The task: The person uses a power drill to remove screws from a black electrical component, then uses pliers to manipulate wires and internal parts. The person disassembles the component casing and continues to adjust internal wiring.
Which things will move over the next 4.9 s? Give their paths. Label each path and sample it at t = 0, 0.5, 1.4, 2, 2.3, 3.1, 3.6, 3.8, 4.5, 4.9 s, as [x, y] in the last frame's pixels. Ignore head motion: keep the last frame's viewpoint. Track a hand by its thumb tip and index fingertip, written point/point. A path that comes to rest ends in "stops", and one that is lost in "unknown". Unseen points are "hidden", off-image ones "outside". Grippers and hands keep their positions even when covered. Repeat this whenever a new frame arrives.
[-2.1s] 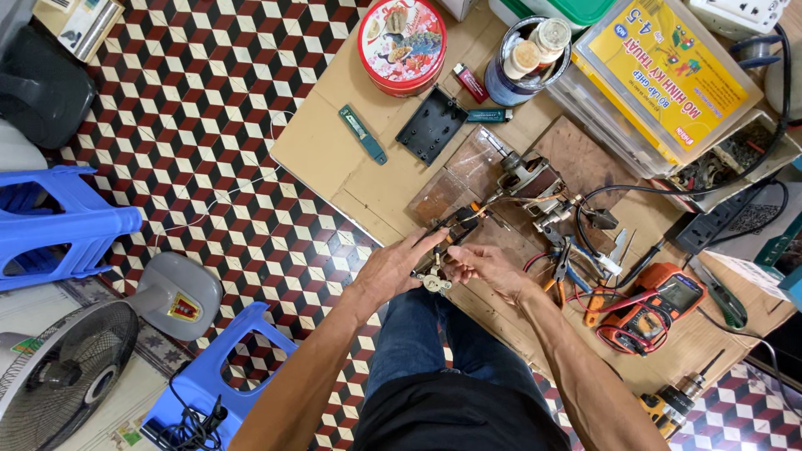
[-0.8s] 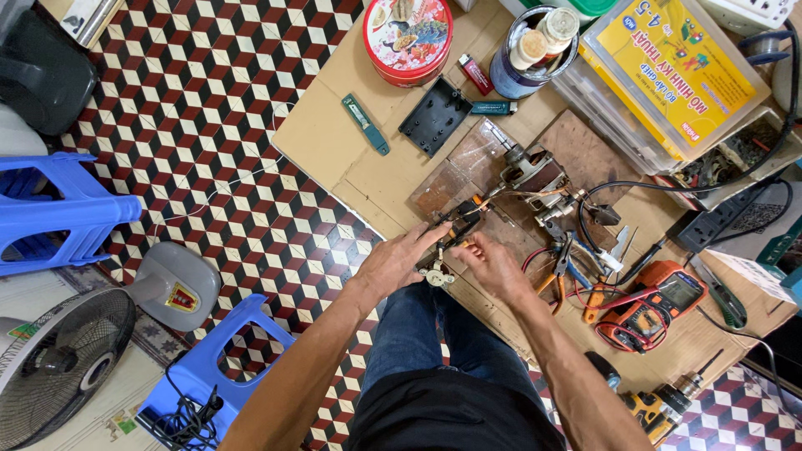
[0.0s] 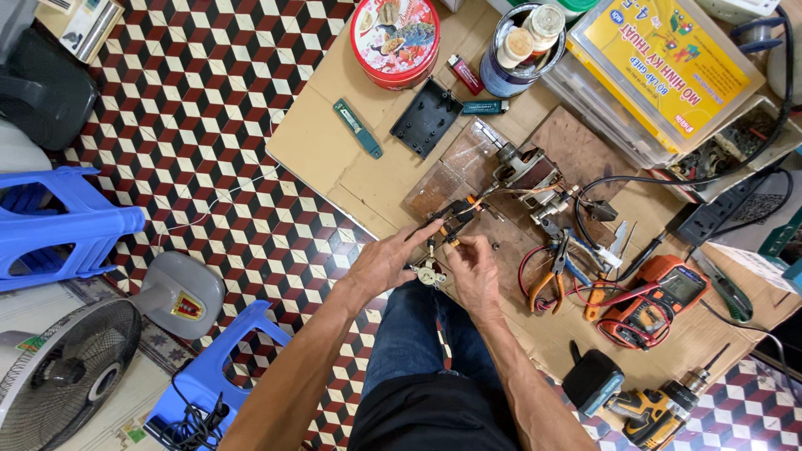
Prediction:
left hand: [416, 279]/[440, 220] [411, 279]/[437, 220] [411, 279]/[437, 219] [409, 277]/[436, 219] [410, 279]/[435, 219] [408, 278]/[431, 218] [407, 278]/[431, 218] [407, 278]/[432, 217] [437, 235]/[435, 229] [433, 235]/[436, 228]
right hand: [447, 249]/[461, 243] [455, 237]/[448, 241] [449, 249]/[459, 242] [445, 250]/[458, 243] [455, 239]/[447, 245] [445, 244]/[452, 243] [446, 239]/[446, 240] [439, 250]/[451, 240] [454, 236]/[446, 244] [445, 244]/[443, 244]

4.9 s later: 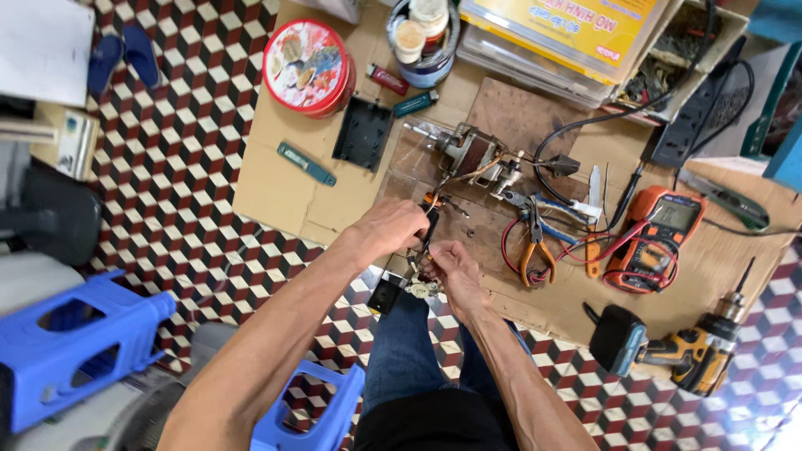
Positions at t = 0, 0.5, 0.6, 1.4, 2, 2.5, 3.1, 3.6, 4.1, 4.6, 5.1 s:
left hand: [416, 242]/[416, 234] [412, 243]/[407, 244] [413, 243]/[408, 245] [416, 248]/[430, 218] [414, 288]/[405, 230] [405, 282]/[406, 232] [408, 276]/[407, 233] [403, 276]/[403, 234] [400, 268]/[400, 224] [416, 248]/[419, 238] [411, 245]/[408, 241]
right hand: [432, 247]/[432, 246] [434, 247]/[425, 259] [433, 249]/[427, 254] [440, 254]/[440, 245] [460, 266]/[437, 264] [409, 289]/[417, 281] [415, 245]/[422, 242] [422, 249]/[427, 245] [460, 267]/[461, 269] [442, 238]/[434, 252] [440, 243]/[435, 252]

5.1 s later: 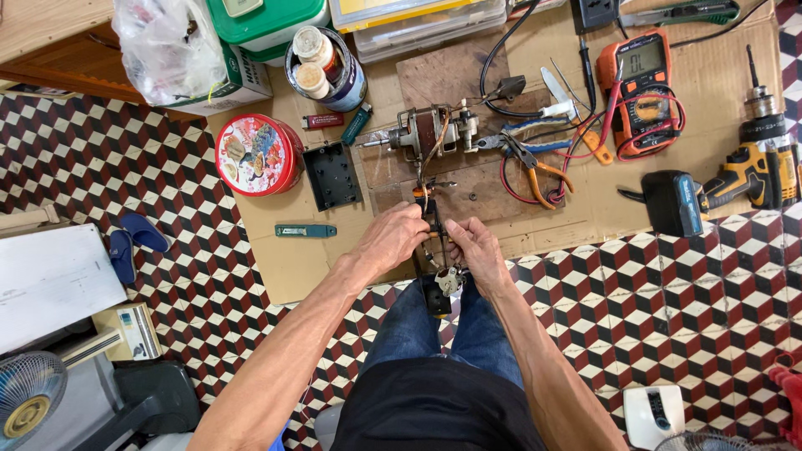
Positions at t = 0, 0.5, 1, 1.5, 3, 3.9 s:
left hand: [425, 240]/[420, 238] [435, 243]/[429, 218] [433, 241]/[404, 230] [429, 243]/[410, 233] [421, 244]/[404, 229] [447, 298]/[429, 275]
right hand: [449, 223]/[450, 234] [445, 226]/[448, 234] [451, 221]/[449, 229] [451, 224]/[449, 226] [451, 237]/[449, 227] [461, 289]/[458, 286]

